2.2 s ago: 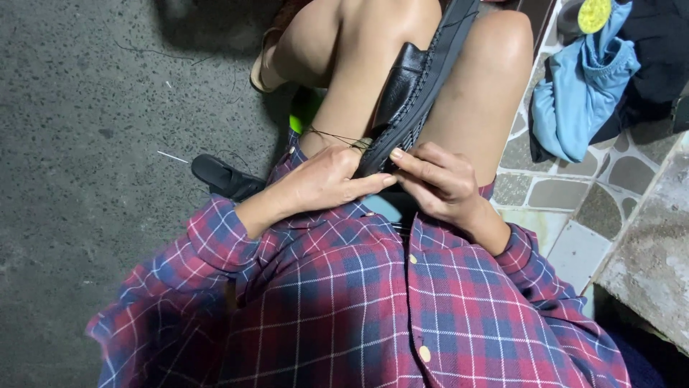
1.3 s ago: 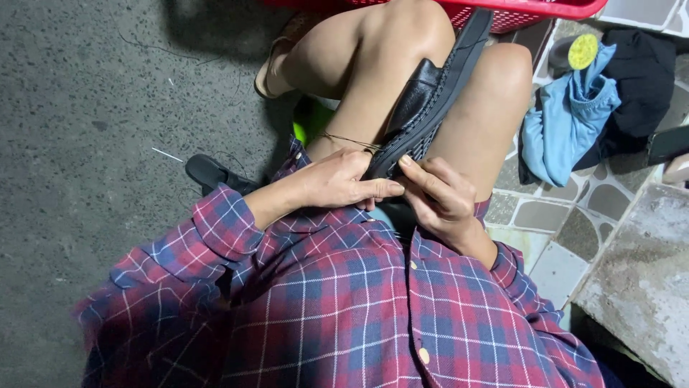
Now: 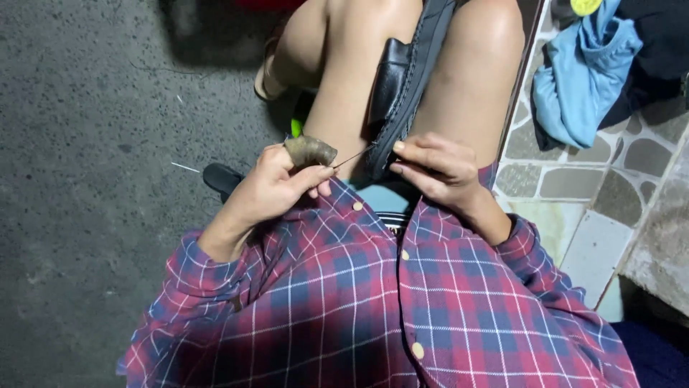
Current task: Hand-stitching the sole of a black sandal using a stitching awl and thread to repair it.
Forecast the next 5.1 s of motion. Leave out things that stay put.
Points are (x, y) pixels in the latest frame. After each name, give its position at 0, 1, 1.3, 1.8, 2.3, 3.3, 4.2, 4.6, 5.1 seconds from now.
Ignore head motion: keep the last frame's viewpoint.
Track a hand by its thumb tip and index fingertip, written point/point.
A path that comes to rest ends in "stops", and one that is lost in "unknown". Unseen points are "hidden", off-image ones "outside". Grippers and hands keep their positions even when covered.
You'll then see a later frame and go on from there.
wooden-handled stitching awl: hidden hidden hidden hidden (445, 180) (437, 186) (422, 164) (415, 164) (478, 185)
black stitching thread: (351, 157) (356, 146) (319, 124) (327, 161) (327, 141) (407, 157) (404, 143) (398, 145) (419, 156)
left hand: (330, 170)/(333, 185) (350, 151)/(332, 156) (347, 167)/(333, 173) (347, 192)/(337, 203) (331, 182)/(361, 172) (386, 185)/(391, 178) (396, 171)/(394, 159) (396, 160)/(377, 132) (393, 152)/(380, 96)
right hand: (391, 162)/(392, 151) (384, 164)/(381, 153) (384, 168)/(378, 153) (401, 184)/(380, 170) (460, 197)/(425, 170) (428, 189)/(422, 171) (411, 173)/(416, 142) (407, 172)/(407, 122) (448, 184)/(450, 175)

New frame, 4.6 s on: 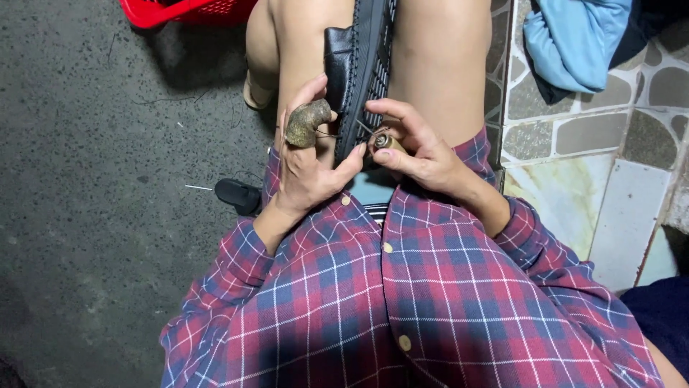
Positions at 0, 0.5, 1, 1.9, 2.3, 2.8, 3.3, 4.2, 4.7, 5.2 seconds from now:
black slide sandal: (361, 65) (354, 53) (358, 62) (356, 65) (358, 64) (355, 61) (356, 65) (382, 73) stops
wooden-handled stitching awl: (384, 143) (451, 153) hidden hidden (389, 136) (380, 143) (561, 101) (458, 142) (455, 142) (454, 151)
black stitching thread: (364, 127) (386, 134) (415, 128) (388, 123) (448, 75) (453, 90) (418, 141) (421, 141) (422, 140) (421, 147)
left hand: (363, 143)/(336, 119) (355, 136)/(325, 82) (346, 137)/(320, 81) (342, 140)/(315, 92) (344, 139)/(318, 97) (346, 146)/(320, 93) (361, 157)/(327, 109) (409, 175)/(382, 103) (411, 173)/(387, 105) (413, 173)/(388, 105)
right hand: (378, 153)/(368, 102) (421, 158)/(421, 148) (492, 153)/(485, 126) (402, 124)/(402, 113) (380, 142)/(372, 123) (357, 161)/(348, 138) (509, 91)/(517, 85) (427, 150)/(430, 147) (427, 147)/(430, 147) (425, 163)/(426, 160)

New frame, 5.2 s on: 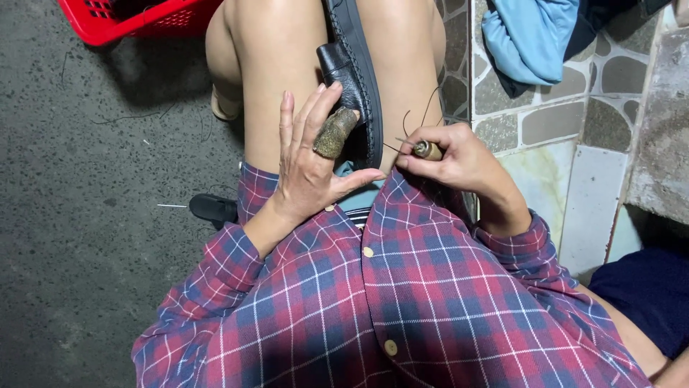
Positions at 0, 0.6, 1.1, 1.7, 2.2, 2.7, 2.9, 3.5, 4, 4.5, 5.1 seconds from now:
black slide sandal: (353, 78) (348, 74) (349, 72) (365, 48) (365, 48) (427, 104) (421, 132) (395, 104) outside outside outside
wooden-handled stitching awl: (426, 150) (451, 104) (459, 77) (497, 104) (525, 106) (581, 94) (571, 64) (517, 36) (527, 92) (404, 102) (474, 85)
black stitching thread: (394, 149) (389, 139) (394, 131) hidden hidden hidden hidden hidden hidden hidden hidden
left hand: (388, 175)/(357, 110) (394, 160)/(365, 95) (383, 159)/(364, 103) (433, 150)/(439, 93) (435, 149)/(437, 89) (312, 30)/outside (307, 106)/(332, 97) (311, 115)/(331, 103) (324, 85)/outside (285, 52)/outside (366, 84)/(355, 79)
right hand: (399, 164)/(400, 160) (423, 124)/(425, 137) (427, 83)/(437, 97) (507, 63)/(504, 77) (493, 87)/(493, 83) (540, 105)/(527, 77) (535, 66)/(520, 52) (491, 21)/(486, 17) (481, 51)/(488, 40) (371, 106)/(365, 95) (421, 77)/(426, 45)

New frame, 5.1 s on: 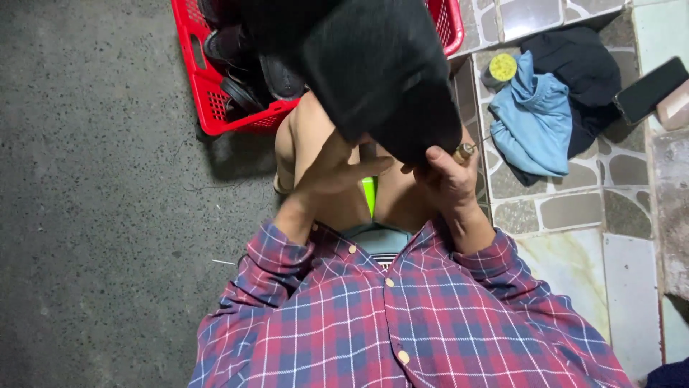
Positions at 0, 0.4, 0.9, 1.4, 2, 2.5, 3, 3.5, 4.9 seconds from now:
black slide sandal: (371, 70) (425, 44) (477, 44) (389, 48) (477, 62) (453, 65) (425, 183) (393, 168) (395, 173)
wooden-handled stitching awl: (464, 153) (488, 140) (531, 129) (499, 130) (539, 139) (543, 140) (478, 104) (405, 83) hidden
black stitching thread: hidden hidden (328, 135) hidden hidden (385, 128) (340, 236) (326, 226) (338, 185)
left hand: (387, 148)/(381, 147) (374, 160)/(379, 156) (248, 133)/(256, 143) (336, 154)/(323, 125) (378, 172)/(362, 127) (343, 164)/(349, 157) (299, 355)/(312, 341) outside/(159, 371) (395, 220)/(399, 212)
right hand: (426, 147)/(429, 128) (459, 124)/(464, 125) (496, 108)/(502, 104) (457, 117)/(462, 110) (505, 117)/(517, 119) (502, 120)/(509, 119) (439, 138)/(424, 122) (385, 111)/(383, 112) (383, 108)/(395, 110)

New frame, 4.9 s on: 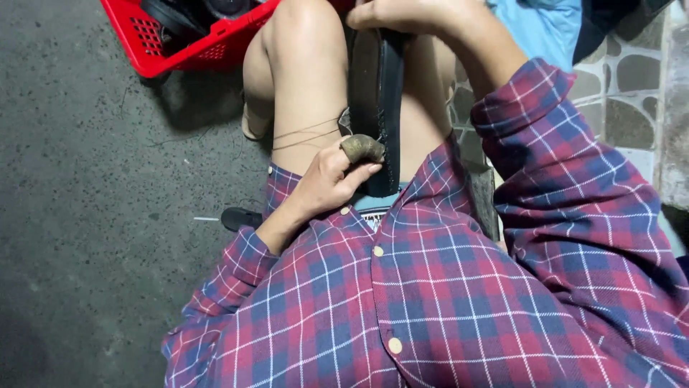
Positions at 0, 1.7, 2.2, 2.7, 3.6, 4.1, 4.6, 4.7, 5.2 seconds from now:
black slide sandal: (375, 108) (369, 85) (356, 63) (364, 80) (361, 78) (363, 80) (357, 72) (368, 76) (367, 78)
wooden-handled stitching awl: hidden hidden (413, 89) (400, 92) (404, 87) (406, 85) (398, 75) (402, 76) (406, 81)
black stitching thread: (307, 134) (307, 134) (307, 134) (307, 134) (307, 134) (307, 134) (307, 134) (307, 134) (351, 117)
left hand: (378, 166)/(383, 156) (376, 145)/(382, 136) (343, 82)/(341, 63) (375, 55)/outside (374, 60)/(370, 1) (380, 65)/outside (373, 52)/outside (360, 64)/(340, 42) (353, 102)/(358, 97)
right hand: (354, 22)/(369, 24) outside (417, 113)/(399, 80) (407, 112)/(387, 83) (410, 115)/(386, 82) (414, 103)/(385, 84) (396, 99)/(375, 76) (397, 99)/(377, 77) (398, 103)/(380, 76)

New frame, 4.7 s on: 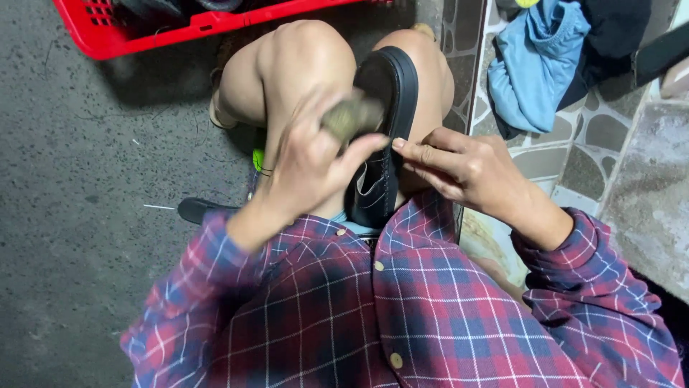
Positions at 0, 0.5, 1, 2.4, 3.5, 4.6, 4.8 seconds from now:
wooden-handled stitching awl: (422, 147) (425, 151) (424, 152) (423, 197) hidden (434, 125) (441, 142)
black stitching thread: (266, 171) (367, 185) (366, 155) (359, 142) (410, 145) (449, 96) (458, 105)
left hand: (389, 143)/(370, 114) (378, 190)/(385, 185) (364, 161)/(362, 140) (391, 170)/(382, 169) (374, 155)/(342, 165) unknown
right hand: (411, 165)/(396, 144) (411, 168)/(400, 142) (408, 168)/(396, 142) (390, 196)/(393, 185) (546, 101)/(541, 120) (397, 147)/(401, 145) (408, 165)/(410, 164)

